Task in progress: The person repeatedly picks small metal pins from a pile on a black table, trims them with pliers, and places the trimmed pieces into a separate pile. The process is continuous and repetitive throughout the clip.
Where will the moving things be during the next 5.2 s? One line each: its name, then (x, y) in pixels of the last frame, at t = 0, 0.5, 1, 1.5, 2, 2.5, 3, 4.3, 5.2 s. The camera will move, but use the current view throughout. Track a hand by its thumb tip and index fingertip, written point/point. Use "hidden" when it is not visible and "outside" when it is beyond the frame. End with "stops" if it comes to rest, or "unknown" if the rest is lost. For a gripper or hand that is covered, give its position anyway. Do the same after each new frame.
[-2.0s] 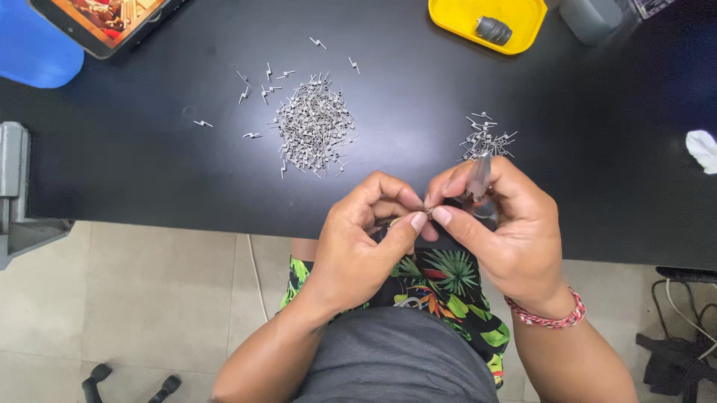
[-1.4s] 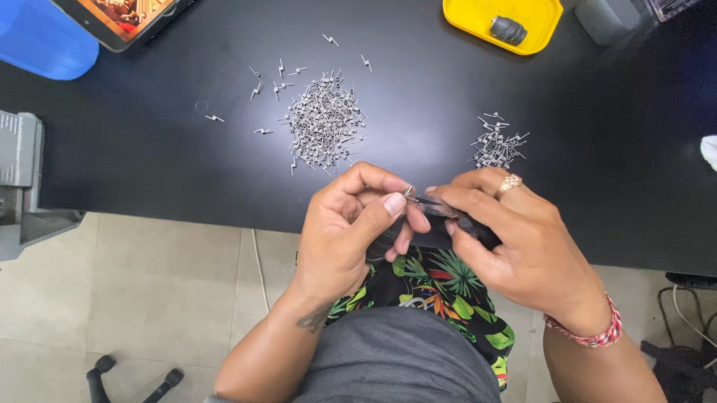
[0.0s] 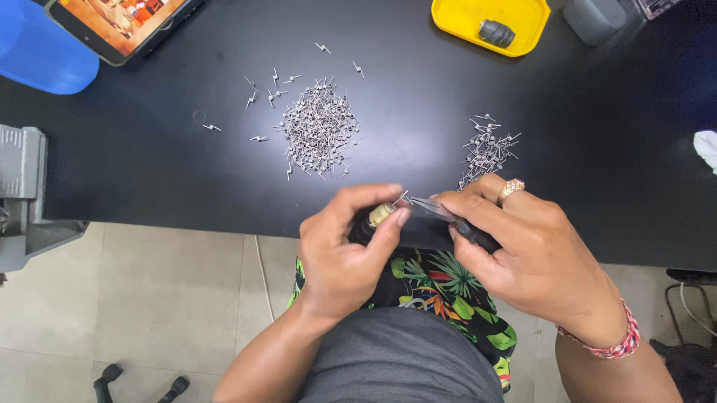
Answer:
black-handled needle-nose pliers: (457, 221) (454, 230) (447, 236) (450, 236) (514, 205) (451, 200) (521, 158) (465, 213) (470, 223)
black pin-holder tool with yellowish tip: (374, 221) (374, 232) (365, 234) (377, 243) (270, 197) (325, 214) (398, 215) (390, 221) (390, 218)
small coiled metal pin: (403, 198) (404, 210) (400, 216) (403, 222) hidden hidden hidden hidden hidden
small coiled metal pin: hidden hidden hidden hidden hidden hidden (448, 179) (420, 194) (422, 195)
left hand: (400, 212)/(395, 190) (402, 228)/(396, 216) (393, 220)/(390, 215) (396, 233)/(394, 230) (294, 173)/(259, 113) (350, 199)/(357, 167) (428, 200)/(435, 189) (412, 198)/(414, 197) (417, 212)/(420, 190)
right hand: (460, 228)/(435, 205) (458, 234)/(432, 216) (451, 238)/(426, 220) (458, 238)/(431, 221) (510, 207)/(500, 197) (461, 188)/(446, 189) (473, 172)/(500, 159) (469, 212)/(455, 192) (467, 229)/(455, 210)

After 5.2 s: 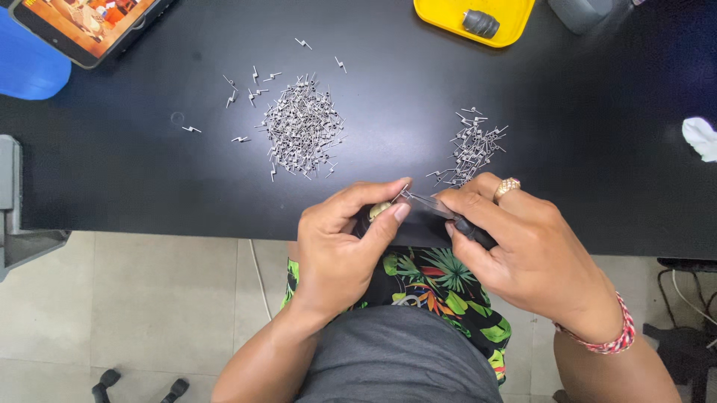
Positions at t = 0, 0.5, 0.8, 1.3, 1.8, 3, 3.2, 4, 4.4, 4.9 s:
black-handled needle-nose pliers: (455, 218) (453, 230) (452, 229) (453, 232) (466, 224) (506, 207) (480, 196) (481, 185) (464, 203) (445, 212)
black pin-holder tool with yellowish tip: (374, 216) (374, 235) (367, 231) (370, 241) (368, 236) (271, 228) (232, 185) (382, 225) (385, 226) (360, 224)
small coiled metal pin: (406, 191) (402, 215) (405, 209) (403, 213) (385, 208) hidden hidden hidden hidden hidden
small coiled metal pin: hidden hidden hidden hidden hidden hidden hidden (426, 197) (419, 206) (385, 192)
left hand: (401, 209)/(404, 187) (396, 229)/(390, 225) (401, 217)/(394, 208) (400, 230)/(395, 221) (376, 213)/(382, 208) (290, 217)/(267, 197) (217, 148)/(220, 145) (409, 215)/(409, 197) (411, 218)/(402, 193) (378, 200)/(381, 196)
right hand: (453, 224)/(439, 205) (453, 239)/(434, 219) (450, 233)/(432, 215) (453, 235)/(434, 218) (466, 228)/(442, 204) (493, 202)/(496, 194) (478, 191)/(466, 185) (439, 194)/(467, 193) (431, 202)/(441, 196) (448, 214)/(428, 191)

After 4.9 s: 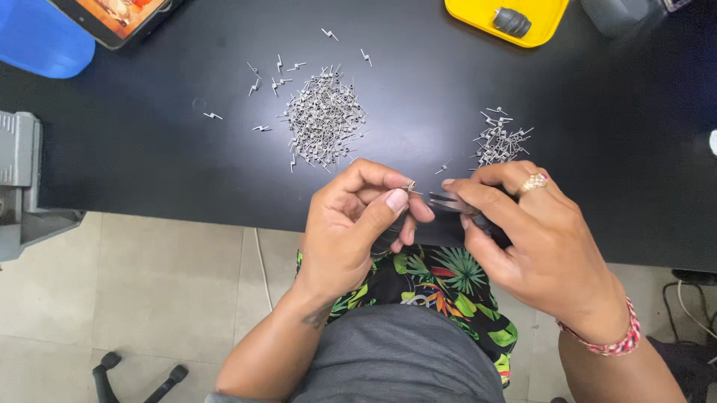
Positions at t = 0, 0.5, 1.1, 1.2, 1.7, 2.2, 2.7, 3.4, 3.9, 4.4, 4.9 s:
black-handled needle-nose pliers: (468, 212) (466, 217) (454, 230) (454, 229) (465, 230) (465, 228) (458, 232) (474, 261) (441, 182) (506, 195) (494, 205)
black pin-holder tool with yellowish tip: (383, 219) (381, 211) (377, 229) (376, 229) (389, 235) (386, 235) (377, 233) (338, 274) (299, 185) (393, 222) (398, 223)
small coiled metal pin: (411, 188) (414, 187) (405, 209) (405, 207) (414, 212) (407, 208) (412, 222) hidden hidden hidden hidden
small coiled metal pin: (441, 168) (441, 168) (441, 168) (441, 168) (441, 168) (441, 168) (441, 168) (441, 168) (442, 184) (442, 201) (432, 203)
left hand: (403, 196)/(405, 192) (410, 199)/(414, 181) (395, 198)/(397, 211) (395, 202)/(395, 207) (408, 228)/(402, 221) (403, 214)/(403, 209) (404, 224)/(403, 219) (370, 275)/(364, 261) (315, 174)/(315, 161) (428, 213)/(429, 204) (426, 211)/(428, 200)
right hand: (471, 214)/(452, 189) (464, 222)/(449, 196) (461, 237)/(430, 216) (460, 236)/(435, 215) (465, 234)/(440, 213) (472, 233)/(445, 208) (463, 234)/(441, 208) (472, 252)/(463, 235) (468, 180)/(440, 174) (455, 207)/(475, 201) (460, 212)/(467, 201)

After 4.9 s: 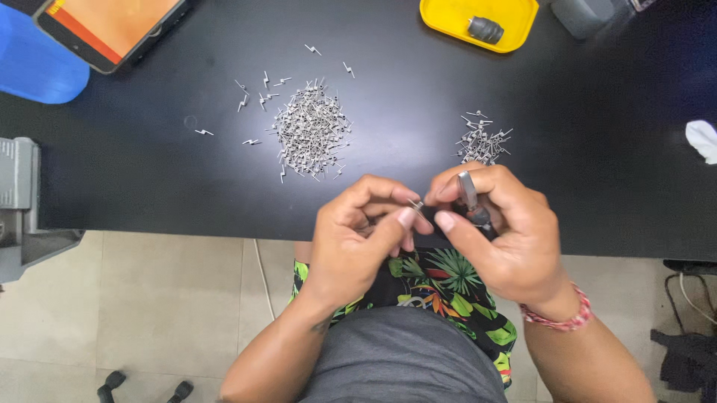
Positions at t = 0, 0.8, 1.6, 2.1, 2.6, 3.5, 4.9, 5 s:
black-handled needle-nose pliers: (473, 204) (451, 221) (444, 232) (460, 226) (488, 211) (509, 207) (473, 220) (471, 222)
black pin-holder tool with yellowish tip: (384, 226) (378, 216) (370, 229) (365, 238) (285, 205) (386, 223) (395, 232) (395, 232)
small coiled metal pin: (417, 205) (401, 197) (395, 210) (384, 210) hidden hidden hidden hidden
small coiled metal pin: hidden hidden hidden hidden hidden (469, 200) (419, 198) (420, 198)
left hand: (410, 213)/(411, 202) (401, 214)/(403, 193) (400, 227)/(390, 211) (382, 224)/(380, 214) (308, 187)/(289, 138) (405, 222)/(418, 197) (411, 205)/(420, 201) (411, 207)/(418, 202)
right hand: (441, 212)/(447, 201) (452, 228)/(429, 204) (451, 239)/(423, 216) (461, 234)/(444, 213) (493, 205)/(475, 199) (477, 205)/(484, 198) (473, 218)/(451, 196) (471, 219)/(446, 199)

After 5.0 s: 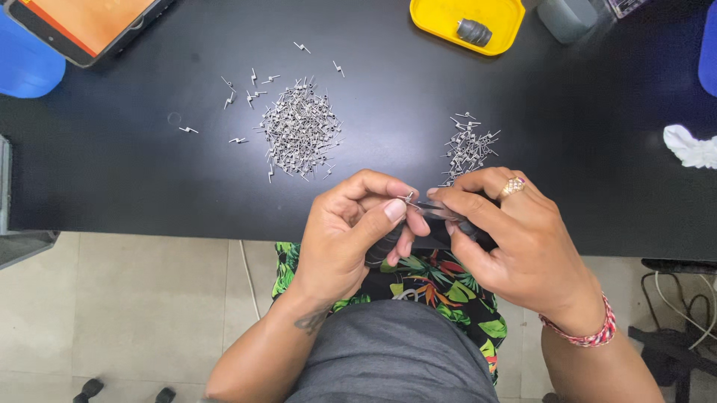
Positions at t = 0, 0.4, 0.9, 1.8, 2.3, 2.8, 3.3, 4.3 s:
black-handled needle-nose pliers: (459, 221) (457, 220) (452, 229) (453, 235) (450, 165) (451, 151) (493, 180) (457, 217)
black pin-holder tool with yellowish tip: (384, 231) (384, 233) (368, 221) (380, 237) (266, 194) (360, 204) (392, 220) (381, 217)
small coiled metal pin: (409, 197) (410, 199) (405, 202) (403, 218) hidden hidden hidden hidden
small coiled metal pin: hidden hidden hidden hidden hidden hidden (438, 203) (410, 193)
left hand: (401, 205)/(408, 200) (405, 214)/(419, 192) (396, 205)/(394, 200) (396, 223)/(397, 219) (288, 175)/(278, 127) (380, 200)/(387, 180) (426, 211)/(425, 204) (404, 194)/(407, 194)
right hand: (460, 218)/(435, 198) (458, 223)/(434, 203) (456, 239)/(429, 210) (459, 241)/(432, 219) (466, 165)/(446, 156) (458, 150)/(446, 144) (448, 193)/(465, 187) (458, 219)/(437, 203)

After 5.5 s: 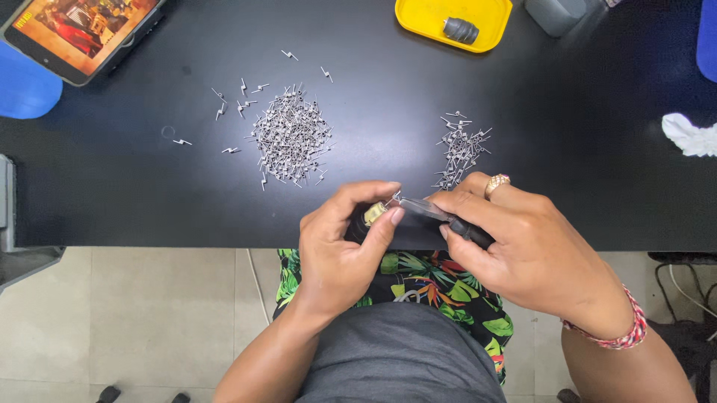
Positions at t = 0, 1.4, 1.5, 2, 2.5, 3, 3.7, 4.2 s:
black-handled needle-nose pliers: (450, 221) (459, 228) (456, 228) (449, 252) (503, 206) (442, 190) (442, 197) (487, 183)
black pin-holder tool with yellowish tip: (369, 219) (363, 233) (363, 233) (352, 261) (241, 188) (341, 216) (377, 219) (390, 226)
small coiled metal pin: (397, 197) (392, 214) (393, 218) (394, 258) hidden hidden hidden hidden
left hand: (395, 211)/(393, 189) (389, 224)/(385, 194) (388, 227)/(387, 220) (385, 253)/(386, 251) (246, 148)/(240, 146) (354, 210)/(361, 193) (394, 213)/(402, 201) (423, 215)/(424, 212)
right hand: (452, 232)/(425, 210) (462, 232)/(437, 208) (459, 229)/(437, 208) (444, 250)/(432, 230) (496, 206)/(491, 200) (455, 194)/(442, 179) (456, 192)/(437, 189) (441, 199)/(463, 191)

